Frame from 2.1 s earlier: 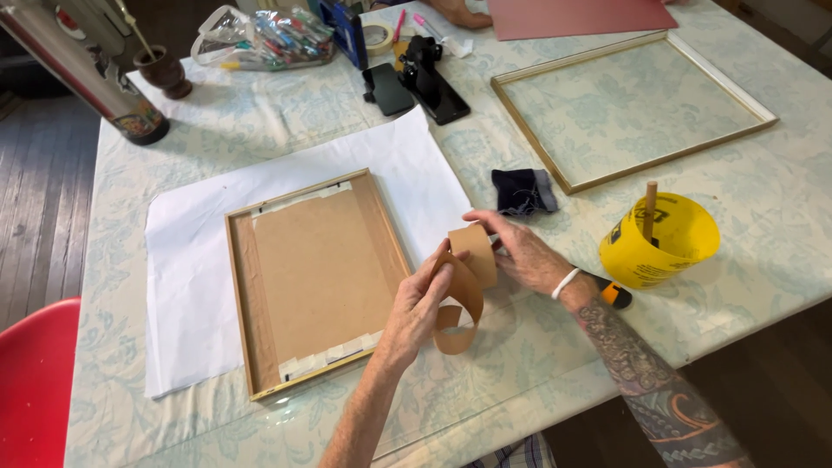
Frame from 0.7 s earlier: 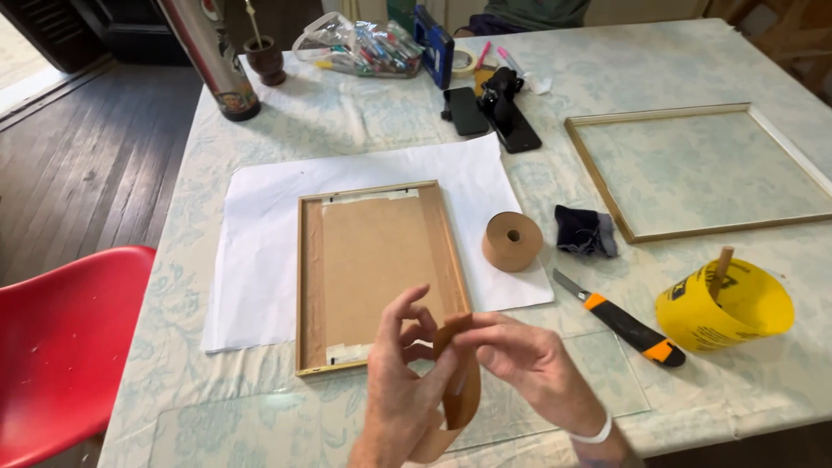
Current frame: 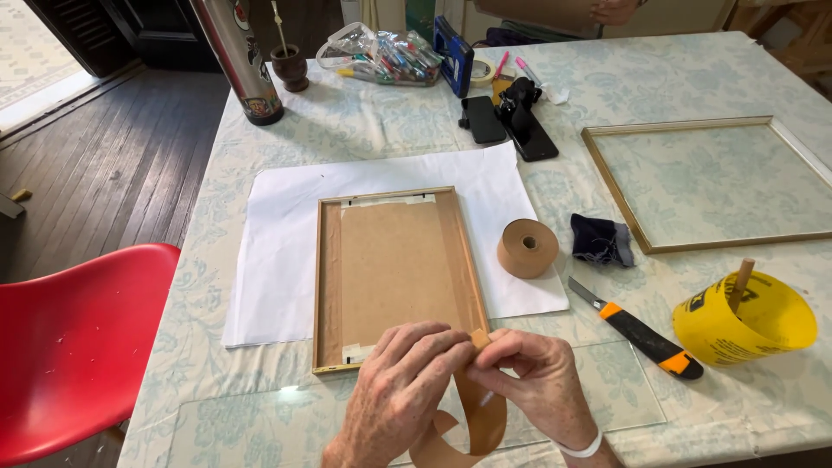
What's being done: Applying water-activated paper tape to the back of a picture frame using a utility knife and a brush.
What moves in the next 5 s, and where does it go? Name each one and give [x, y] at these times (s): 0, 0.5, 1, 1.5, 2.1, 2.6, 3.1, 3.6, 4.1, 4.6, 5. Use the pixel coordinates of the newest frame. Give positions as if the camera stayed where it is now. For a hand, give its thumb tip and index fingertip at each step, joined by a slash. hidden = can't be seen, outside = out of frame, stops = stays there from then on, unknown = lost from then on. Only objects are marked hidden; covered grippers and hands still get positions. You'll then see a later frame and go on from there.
strip of brown paper tape: [482, 413] [494, 386] [476, 359] [536, 390] [520, 398] [492, 373] [537, 394] [518, 417] [506, 386] [550, 377] [518, 455]
left hand: [451, 429]/[471, 345] [443, 344]/[445, 336] [364, 330]/[362, 328] outside [489, 377]/[496, 361] [387, 345]/[390, 338] outside/[471, 446] [505, 410]/[523, 383] [417, 347]/[423, 327] [433, 441]/[437, 424] [526, 418]/[543, 383]
right hand: [468, 372]/[480, 371] [502, 415]/[512, 398] [591, 408]/[596, 394] [543, 339]/[557, 308] [523, 432]/[534, 416] [590, 422]/[601, 405] [544, 372]/[551, 349] [522, 456]/[535, 439] [615, 461]/[623, 438] [625, 335]/[635, 312] [502, 438]/[523, 441]

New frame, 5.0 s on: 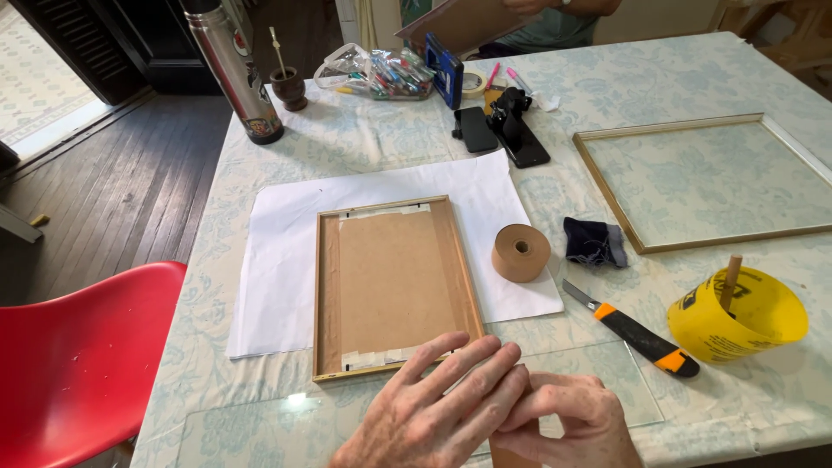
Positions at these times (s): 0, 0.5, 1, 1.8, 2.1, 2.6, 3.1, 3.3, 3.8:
strip of brown paper tape: [511, 452] [528, 408] [514, 394] [492, 367] [457, 411] [449, 418] [455, 406] stops
foam brush with wooden handle: [731, 283] [731, 283] [731, 283] [731, 283] [731, 283] [731, 283] [735, 272] [750, 282] [818, 287]
left hand: [499, 406]/[518, 373] [507, 398]/[531, 372] [401, 335]/[413, 313] [376, 399]/[378, 401] [358, 427]/[365, 407] [378, 413]/[401, 387] [745, 355]/[694, 248] [763, 350]/[732, 256] [755, 357]/[762, 276]
right hand: [485, 430]/[504, 433] [517, 440]/[533, 431] [622, 462]/[631, 446] [599, 328]/[606, 309] [545, 396]/[554, 392] [605, 402]/[608, 392] [716, 277]/[737, 281] [728, 284]/[744, 291] [795, 292]/[822, 302]

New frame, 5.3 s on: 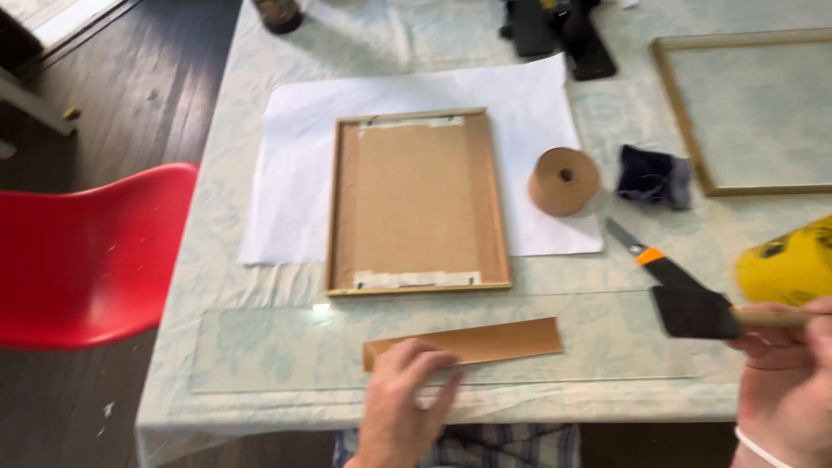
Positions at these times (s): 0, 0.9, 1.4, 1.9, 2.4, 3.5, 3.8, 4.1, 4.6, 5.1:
strip of brown paper tape: [465, 344] [469, 346] [468, 347] [477, 342] [459, 343] [459, 343] [453, 343] [457, 344] [459, 342] [445, 336]
foam brush with wooden handle: [734, 316] [416, 339] [414, 336] [446, 334] [584, 329] [564, 327] [449, 324] [612, 320] [631, 334] [352, 344]
left hand: [464, 373]/[460, 361] [375, 358]/[372, 361] [373, 355]/[372, 349] [377, 357]/[379, 346] [375, 354]/[377, 347] [373, 354]/[379, 347] [376, 352]/[378, 346] [376, 353]/[378, 347] [379, 356]/[380, 344] [529, 407]/[490, 360]
right hand: [822, 319]/[802, 310] [450, 342]/[455, 328] [449, 337]/[453, 325] [476, 340]/[480, 328] [613, 336]/[619, 326] [590, 333]/[601, 321] [464, 335]/[466, 324] [634, 328]/[641, 317] [660, 341]/[672, 328] [390, 338]/[387, 326]

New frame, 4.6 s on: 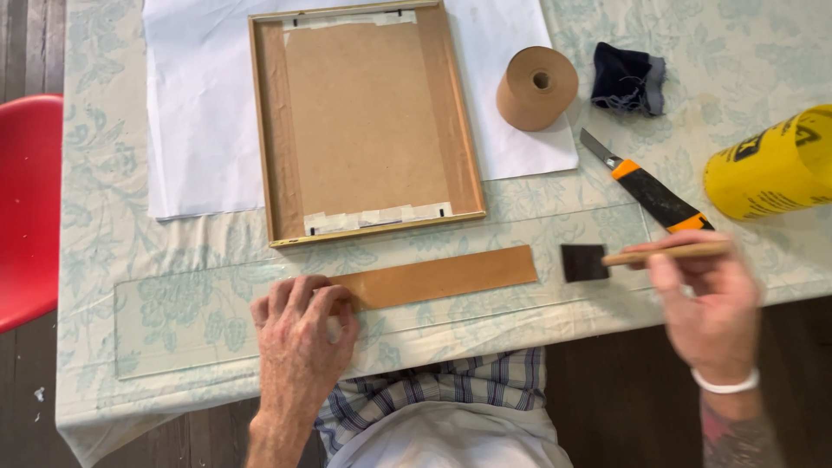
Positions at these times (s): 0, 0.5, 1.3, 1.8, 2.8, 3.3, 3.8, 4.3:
strip of brown paper tape: [429, 279] [394, 285] [428, 282] [426, 284] [422, 279] [458, 263] [446, 226] [422, 232]
foam brush with wooden handle: [630, 257] [373, 286] [352, 283] [309, 288] [677, 183] [827, 140] outside outside
left hand: [348, 308]/[346, 296] [512, 339]/[469, 297] [511, 334]/[462, 286] [506, 336]/[460, 287] [458, 302]/[460, 266] [448, 270]/[461, 231] [437, 237]/[420, 192] [399, 247]/[362, 195]
right hand: [648, 259]/[660, 245] [362, 295]/[357, 281] [339, 297]/[345, 287] [297, 295]/[297, 291] unknown

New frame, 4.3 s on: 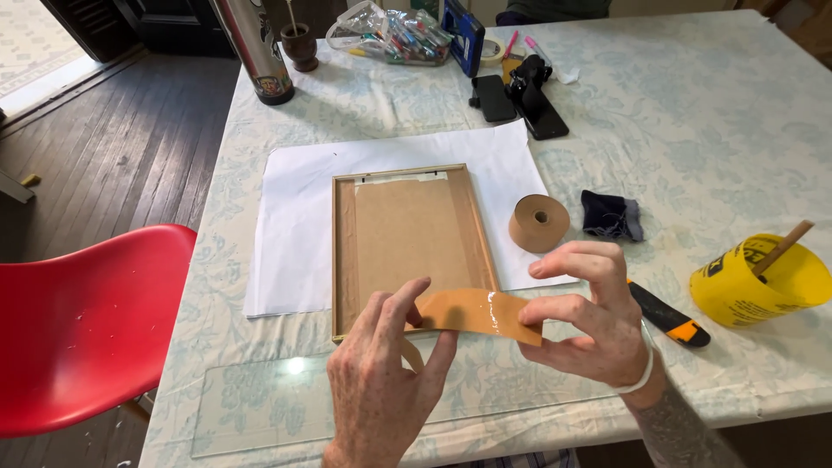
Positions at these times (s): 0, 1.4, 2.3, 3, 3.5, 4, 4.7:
strip of brown paper tape: [462, 312] [423, 282] [404, 317] [412, 317] [414, 315] [413, 316] [408, 321]
left hand: [445, 324]/[426, 287] [327, 325]/[321, 285] [328, 318]/[334, 288] [332, 328]/[340, 292] unknown
right hand: [512, 320]/[524, 314] [515, 261]/[515, 255] [488, 303]/[495, 303] [485, 305]/[488, 300] [488, 304]/[492, 306] stops

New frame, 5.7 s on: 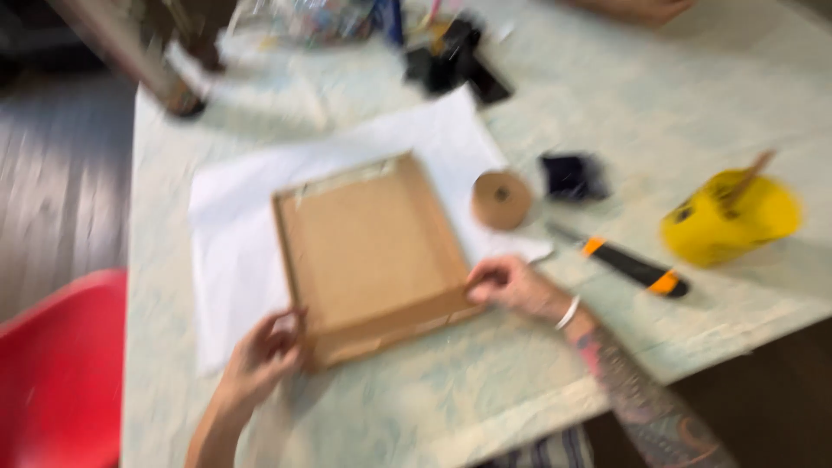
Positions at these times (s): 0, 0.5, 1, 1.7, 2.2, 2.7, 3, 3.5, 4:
left hand: [302, 351]/[304, 313] [312, 362]/[308, 318] [314, 362]/[311, 319] [314, 361]/[311, 321] [313, 360]/[311, 321] [314, 360]/[310, 320] [316, 361]/[310, 321] [311, 358]/[309, 320] [302, 362]/[302, 324]
right hand: [471, 296]/[468, 286] [474, 303]/[473, 295] [474, 305]/[475, 294] [475, 309]/[475, 293] [476, 312]/[473, 290] [484, 305]/[487, 282] [486, 304]/[488, 284] [488, 309]/[491, 285] [482, 305]/[491, 291]

